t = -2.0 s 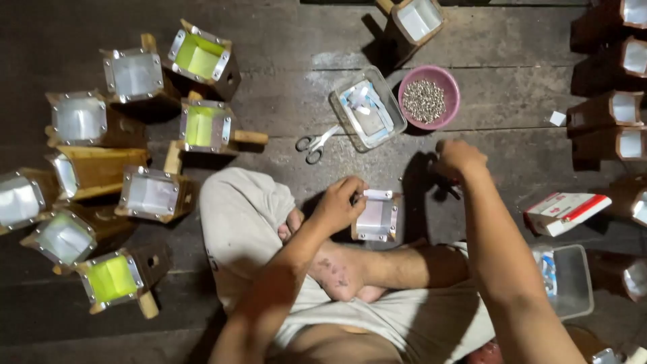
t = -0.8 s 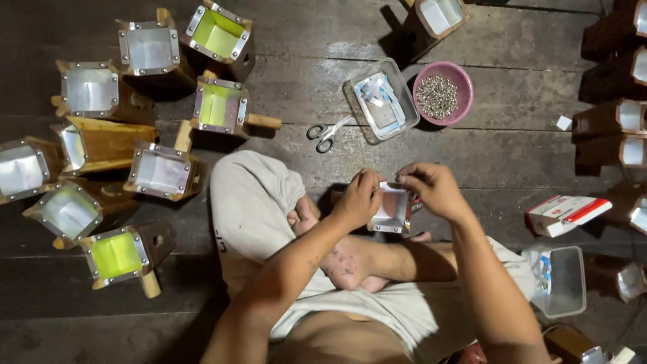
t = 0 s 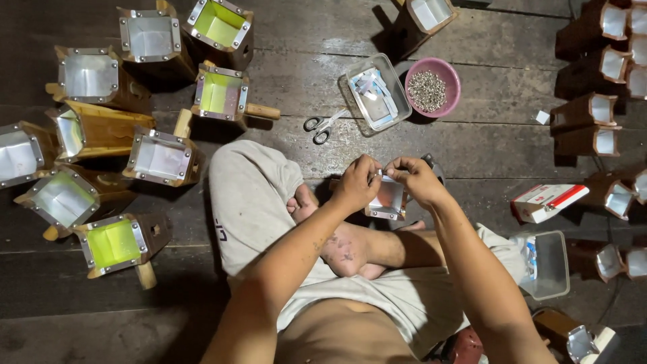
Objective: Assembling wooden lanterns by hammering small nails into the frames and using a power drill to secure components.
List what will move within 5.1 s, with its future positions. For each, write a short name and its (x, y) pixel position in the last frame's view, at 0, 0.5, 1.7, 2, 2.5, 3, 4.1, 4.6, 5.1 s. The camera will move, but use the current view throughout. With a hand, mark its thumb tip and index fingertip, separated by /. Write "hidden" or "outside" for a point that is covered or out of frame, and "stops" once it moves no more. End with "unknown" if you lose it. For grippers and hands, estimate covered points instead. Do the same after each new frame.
wooden lantern with metal trim: (387, 197) (388, 196) (390, 196) (391, 180) (389, 180) (386, 179) (381, 183) (390, 200) (387, 198)
red and black claw hammer: (432, 168) (432, 168) (431, 179) (431, 181) (455, 182) (412, 179) (474, 179) (486, 196) (486, 196)
left hand: (377, 178)/(369, 174) (380, 177)/(373, 175) (381, 178)/(373, 177) (376, 168)/(367, 170) (376, 165)/(366, 165) (375, 163)/(366, 162) (380, 165)/(391, 155) (388, 187)/(400, 168) (376, 181)/(382, 172)
right hand: (388, 175)/(386, 174) (387, 173)/(386, 172) (392, 171)/(404, 153) (414, 189)/(431, 188) (436, 199)/(467, 167) (399, 202)/(409, 180) (444, 184)/(457, 174) (384, 88)/(376, 84) (388, 89)/(383, 85)

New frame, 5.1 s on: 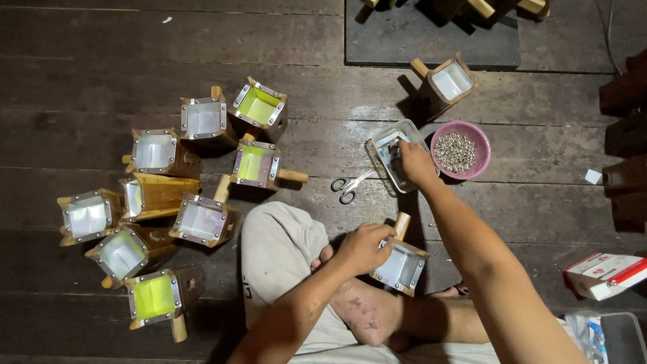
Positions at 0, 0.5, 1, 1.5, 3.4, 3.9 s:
wooden lantern with metal trim: (400, 266) (399, 252) (399, 252) (399, 259) stops
small metal strip: hidden (420, 158) (402, 232) (403, 238) stops
left hand: (389, 246)/(395, 238) (387, 236)/(390, 225) (392, 242)/(394, 218) (397, 242)/(405, 229) stops
right hand: (406, 152)/(401, 148) (409, 167)/(414, 152) (421, 242)/(418, 239) (416, 248)/(417, 235) unknown

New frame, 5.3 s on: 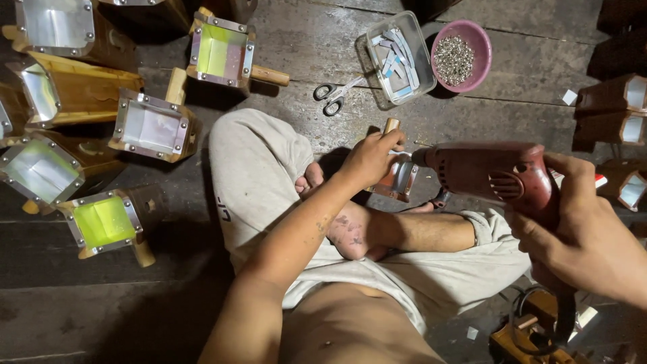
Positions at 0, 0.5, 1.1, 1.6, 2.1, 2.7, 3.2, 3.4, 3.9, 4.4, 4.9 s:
wooden lantern with metal trim: (394, 174) (396, 175) (397, 173) (396, 175) (395, 174) (394, 175) (392, 168) (388, 162) stops
dark red power drill: (497, 178) (493, 182) (488, 178) (481, 175) (479, 174) (471, 173) (549, 188) (590, 220) hidden hidden hidden
small metal strip: (401, 154) (402, 154) hidden hidden hidden hidden (395, 147) (393, 139) stops
left hand: (390, 156)/(402, 144) (393, 155)/(401, 147) (393, 157)/(395, 126) (395, 140)/(400, 127) (391, 123)/(402, 144) (392, 124)/(401, 147) (388, 152)/(390, 130) (394, 152)/(393, 130) (393, 150)/(397, 129) (386, 148)/(385, 137) (388, 146)/(390, 137)
right hand: (525, 224)/(554, 162) (524, 229)/(551, 163) (509, 222)/(541, 162) (504, 219)/(535, 161) (502, 218)/(538, 157) (496, 214)/(530, 152) (564, 229)/(564, 203) (518, 216)/(515, 187) (336, 258)/(300, 213) (368, 228)/(356, 213) (432, 67)/(436, 68)

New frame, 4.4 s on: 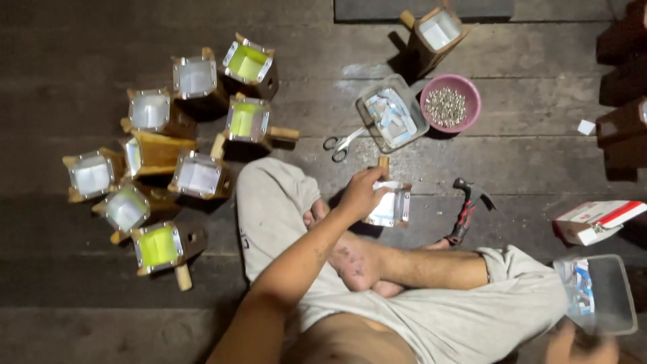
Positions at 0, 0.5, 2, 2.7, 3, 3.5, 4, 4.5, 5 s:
red and black claw hammer: (465, 209) (465, 209) (465, 209) (465, 209) (465, 209) (455, 203) (410, 206) (384, 199) (452, 204)
right hand: (386, 274)/(372, 257) (438, 123)/(444, 124) (401, 189)/(402, 186) (404, 190)/(407, 182) (447, 184)/(461, 182) (439, 222)/(460, 198) (407, 227)/(419, 207) (406, 227)/(406, 196) (456, 217)/(467, 202)

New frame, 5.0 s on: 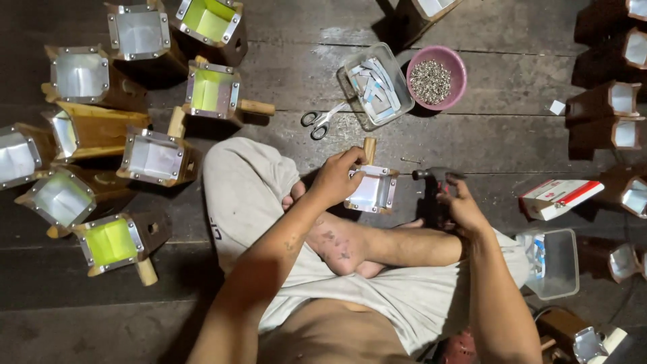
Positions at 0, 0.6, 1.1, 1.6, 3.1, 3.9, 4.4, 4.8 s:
red and black claw hammer: (444, 190) (454, 184) (454, 184) (454, 184) (454, 184) (454, 184) (444, 180) (461, 198)
left hand: (361, 176)/(363, 162) (369, 171)/(368, 167) stops
right hand: (437, 197)/(447, 181) (428, 93)/(428, 90) (424, 97)/(430, 92) (424, 94)/(429, 91) (376, 160)/(377, 160) (375, 163)/(384, 151) (425, 182)/(431, 183) (423, 207)/(449, 200)

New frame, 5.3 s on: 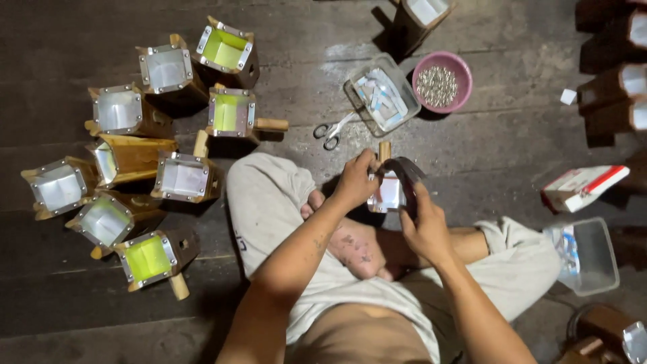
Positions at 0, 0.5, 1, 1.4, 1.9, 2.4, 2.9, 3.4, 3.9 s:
wooden lantern with metal trim: (387, 189) (394, 193) (394, 186) (235, 112) (174, 116) (172, 92) stops
red and black claw hammer: (407, 188) (427, 196) (459, 187) (456, 186) (454, 180) stops
plain wooden lantern: (422, 16) (422, 16) (422, 16) (422, 16) (422, 16) (428, 1) (429, 103) (385, 163) (388, 168)
left hand: (380, 175)/(373, 168) (380, 178)/(375, 168) (384, 209)/(402, 167) (251, 136)/(211, 105) (198, 133)/(161, 119) (200, 106)/(164, 89) (305, 120)/(279, 94) (368, 163)/(377, 143) (367, 166)/(376, 150)
right hand: (404, 214)/(415, 191) (415, 217)/(430, 192) (454, 186)/(472, 172) (449, 190)/(460, 174) (456, 146)/(472, 126) (438, 17)/(449, 7) (446, 110)/(455, 96) (407, 143)/(411, 128) (380, 103)/(383, 91)

